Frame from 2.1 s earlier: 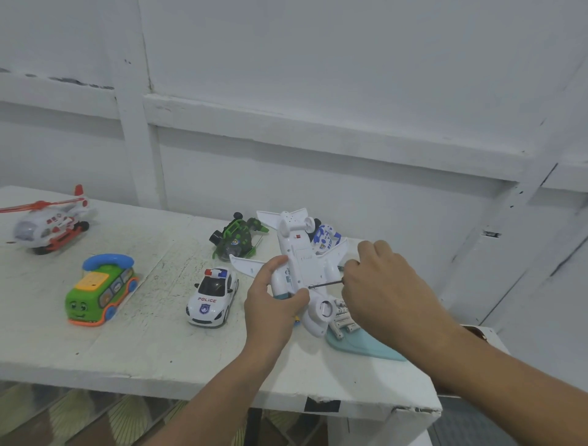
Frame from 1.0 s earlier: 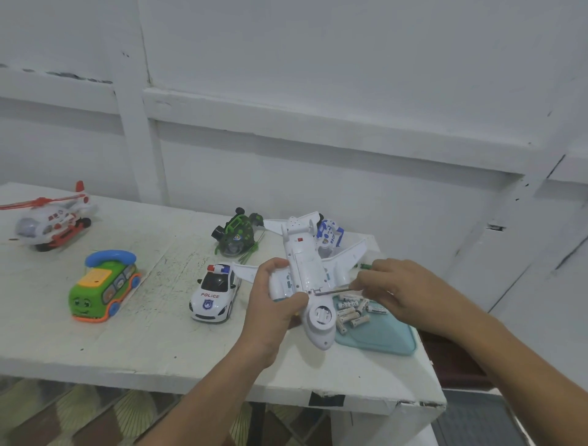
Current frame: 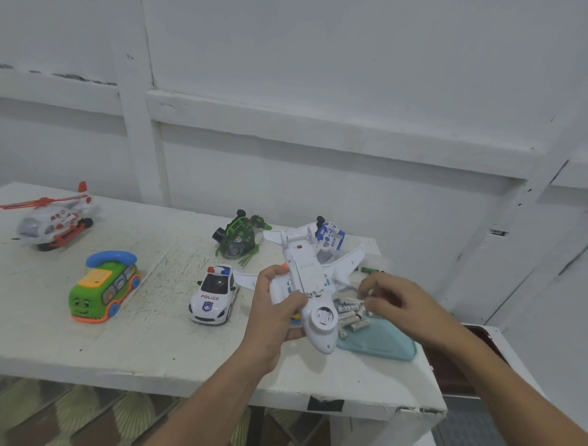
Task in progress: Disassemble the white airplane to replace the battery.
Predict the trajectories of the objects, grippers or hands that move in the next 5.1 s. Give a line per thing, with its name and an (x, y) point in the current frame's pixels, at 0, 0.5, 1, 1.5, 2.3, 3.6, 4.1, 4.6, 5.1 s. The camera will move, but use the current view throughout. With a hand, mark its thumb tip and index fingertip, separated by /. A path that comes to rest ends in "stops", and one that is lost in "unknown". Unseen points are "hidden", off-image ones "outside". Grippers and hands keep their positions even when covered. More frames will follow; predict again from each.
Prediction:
white toy airplane: (308, 276) (300, 278) (300, 282) (281, 277) (298, 271) (373, 236) (375, 231) (366, 231) (361, 233)
red-handled screwdriver: (360, 290) (332, 285) (332, 285) (368, 314) (381, 300) (405, 202) (400, 195) (402, 211) (408, 226)
white battery cover: (310, 276) (303, 280) (305, 283) (343, 323) (327, 354) hidden hidden hidden hidden
white AA battery: hidden hidden hidden (286, 278) (304, 274) (368, 240) (370, 236) (367, 240) hidden
white AA battery: hidden hidden hidden (278, 280) (295, 273) (372, 235) (374, 231) (368, 230) (363, 233)
left hand: (304, 298)/(293, 272) (299, 305)/(287, 277) (304, 304)/(289, 278) (280, 300)/(266, 276) (296, 294)/(283, 268) (368, 249)/(366, 229) (370, 244)/(368, 222) (365, 244)/(361, 222) (359, 246)/(355, 223)
right hand: (360, 298)/(361, 301) (315, 293)/(320, 303) (317, 301)/(319, 303) (357, 337)/(358, 339) (385, 313)/(390, 295) (414, 186)/(413, 191) (408, 176)/(407, 184) (414, 191)/(411, 200) (416, 216)/(418, 214)

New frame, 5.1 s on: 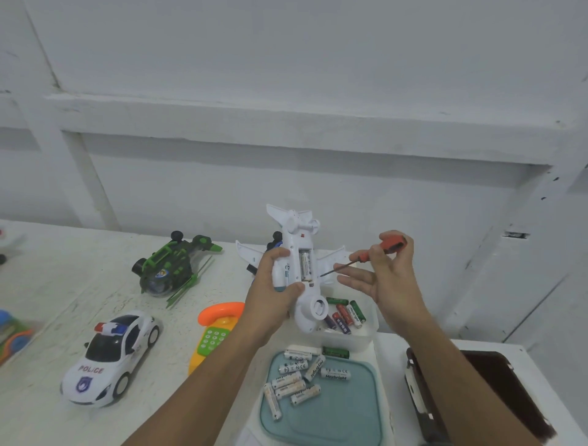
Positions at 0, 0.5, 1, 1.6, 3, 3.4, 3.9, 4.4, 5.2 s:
white toy airplane: (303, 265) (297, 261) (306, 265) (319, 251) (311, 262) (313, 262) (313, 266) (309, 258) (312, 256)
red-handled screwdriver: (362, 257) (337, 291) (362, 261) (367, 260) (341, 225) (342, 222) (343, 218) (335, 231) (343, 239)
white AA battery: (306, 265) (300, 260) (308, 265) hidden (310, 261) (312, 261) (316, 269) (314, 274) hidden
left hand: (302, 283)/(293, 252) (297, 275)/(285, 255) (302, 282)/(295, 253) (305, 285)/(318, 252) (306, 282)/(296, 245) (309, 280)/(297, 243) (307, 286)/(297, 246) (303, 279)/(300, 236) (304, 281)/(308, 239)
right hand: (373, 242)/(377, 238) (333, 292)/(339, 279) (371, 252)/(383, 248) (377, 243)/(385, 245) (326, 221)/(340, 213) (326, 217)/(339, 207) (346, 192)/(352, 188) (334, 216)/(343, 209) (343, 224)/(352, 221)

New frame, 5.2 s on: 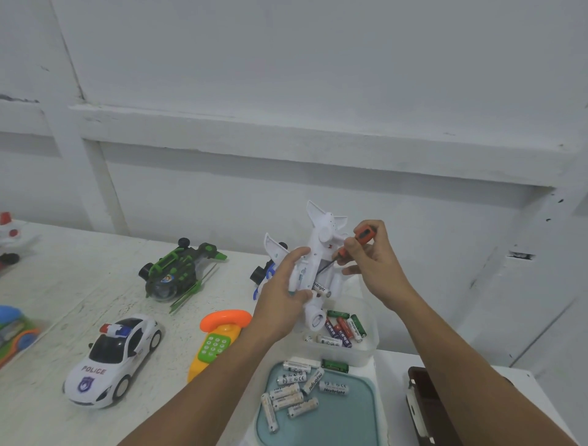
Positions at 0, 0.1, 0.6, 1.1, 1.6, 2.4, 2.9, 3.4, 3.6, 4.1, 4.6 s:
white toy airplane: (315, 267) (315, 265) (309, 264) (280, 266) (260, 293) (253, 310) (262, 321) (260, 314) (259, 312) (263, 307) (263, 304)
red-handled screwdriver: (345, 251) (344, 253) (357, 250) (355, 390) outside outside stops
white AA battery: hidden hidden hidden hidden (297, 410) (298, 406) (307, 312) (265, 318) (261, 315) (263, 305) (262, 304)
left hand: (306, 291)/(312, 250) (306, 290)/(311, 249) (300, 282)/(299, 243) (275, 287)/(257, 251) (254, 314)/(236, 275) (247, 332)/(229, 286) (252, 350)/(240, 294) (254, 345)/(243, 289) (256, 343)/(243, 286) (256, 336)/(242, 279) (253, 331)/(241, 279)
right hand: (346, 237)/(355, 234) (344, 240)/(352, 238) (365, 231)/(371, 234) (337, 391)/(329, 355) outside/(270, 426) (299, 425)/(292, 418) (310, 308)/(315, 292) (273, 330)/(275, 339) (265, 325)/(270, 340) (260, 327)/(265, 322) (295, 316)/(274, 305)

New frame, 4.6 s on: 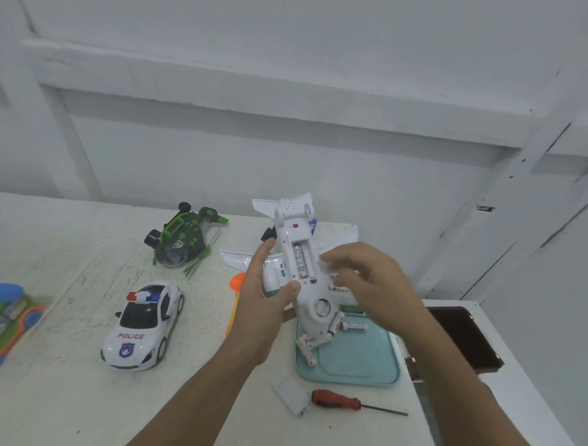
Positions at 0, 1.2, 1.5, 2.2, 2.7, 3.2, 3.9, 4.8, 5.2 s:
white toy airplane: (303, 260) (289, 267) (298, 273) (297, 269) (296, 249) (295, 251) (305, 260) (299, 255) (299, 253)
white AA battery: (300, 260) (286, 267) (295, 273) hidden hidden hidden hidden hidden hidden
white AA battery: hidden (353, 306) (326, 262) (300, 270) (294, 249) (292, 251) (302, 259) (298, 255) (297, 253)
white AA battery: hidden hidden hidden hidden (319, 337) (322, 349) (334, 252) (305, 251) (304, 249)
left hand: (296, 285)/(278, 239) (282, 289)/(268, 247) (291, 296)/(279, 251) (298, 291)/(281, 240) (290, 272)/(274, 228) (289, 272)/(269, 230) (299, 282)/(279, 236) (298, 278)/(275, 232) (297, 275)/(276, 230)
right hand: (339, 268)/(321, 259) (358, 301)/(350, 293) (324, 256)/(331, 245) (309, 257)/(308, 256) (340, 284)/(339, 281) (337, 354)/(323, 345) (331, 254)/(342, 250) (312, 264)/(307, 253) (308, 264)/(303, 255)

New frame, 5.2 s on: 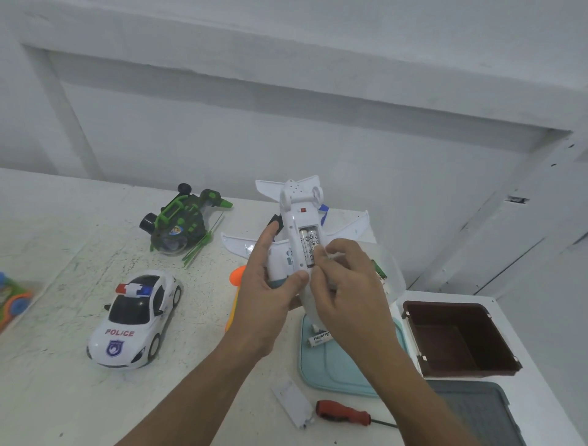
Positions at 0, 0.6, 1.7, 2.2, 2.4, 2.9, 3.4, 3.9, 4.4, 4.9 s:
white toy airplane: (308, 247) (279, 250) (233, 297) (232, 305) (232, 307) (238, 308) (249, 313) (255, 309) (261, 309) (249, 301)
red-handled screwdriver: (367, 419) (367, 419) (367, 419) (367, 419) (367, 419) (367, 419) (367, 419) (367, 419) (367, 419) (350, 410)
white battery cover: (294, 404) (294, 404) (281, 311) (242, 307) (243, 308) (250, 309) (258, 316) (259, 313) (265, 311) (252, 304)
white AA battery: (306, 247) (275, 251) (230, 298) hidden hidden hidden hidden hidden hidden hidden
white AA battery: (314, 246) (282, 251) (228, 305) hidden hidden hidden hidden hidden hidden hidden
left hand: (305, 273)/(282, 221) (273, 278)/(243, 229) (228, 326)/(194, 267) (231, 333)/(193, 274) (232, 334)/(191, 276) (241, 335)/(204, 274) (247, 342)/(218, 277) (246, 326)/(228, 270) (254, 318)/(235, 270) (240, 312)/(219, 269)
right hand: (317, 262)/(312, 250) (337, 325)/(336, 330) (264, 317)/(271, 296) (250, 317)/(255, 299) (251, 318)/(254, 300) (257, 314)/(269, 307) (260, 317)/(280, 323) (261, 330)/(267, 332) (275, 330)/(269, 330) (325, 424)/(316, 411)

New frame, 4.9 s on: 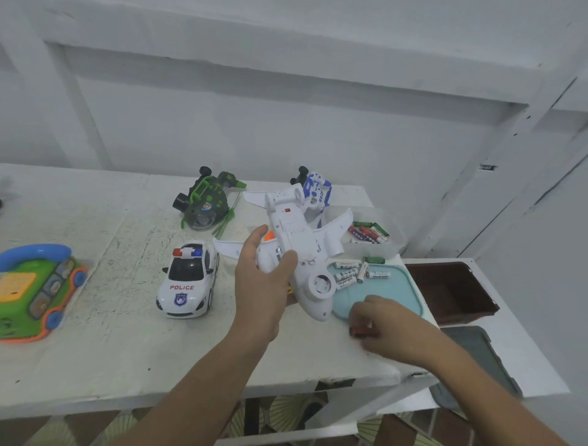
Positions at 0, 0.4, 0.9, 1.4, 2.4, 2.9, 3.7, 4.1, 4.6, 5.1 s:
white toy airplane: (298, 244) (301, 248) (300, 248) (299, 248) (305, 250) (307, 254) (270, 235) (269, 237) (281, 246) (312, 243)
red-handled screwdriver: (375, 333) (381, 285) (347, 219) (331, 226) (331, 254) (332, 251) (384, 258) (365, 330) (367, 329) (386, 327)
white battery cover: (300, 246) (304, 248) (304, 247) (303, 248) (308, 249) (310, 253) (274, 236) (272, 239) (284, 248) (315, 243)
left hand: (292, 252)/(270, 221) (294, 255)/(270, 222) (295, 253)/(270, 220) (296, 254)/(269, 221) (301, 255)/(273, 219) (302, 261)/(278, 224) (263, 246)/(235, 215) (261, 250)/(234, 218) (272, 259)/(247, 225) (302, 251)/(282, 215)
right hand: (361, 339)/(353, 329) (366, 280)/(361, 274) (362, 209)/(361, 179) (349, 218)/(347, 191) (315, 221)/(352, 226) (317, 218)/(351, 218) (395, 259)/(393, 262) (377, 332)/(376, 332) (382, 338)/(380, 324) (344, 246)/(336, 232)

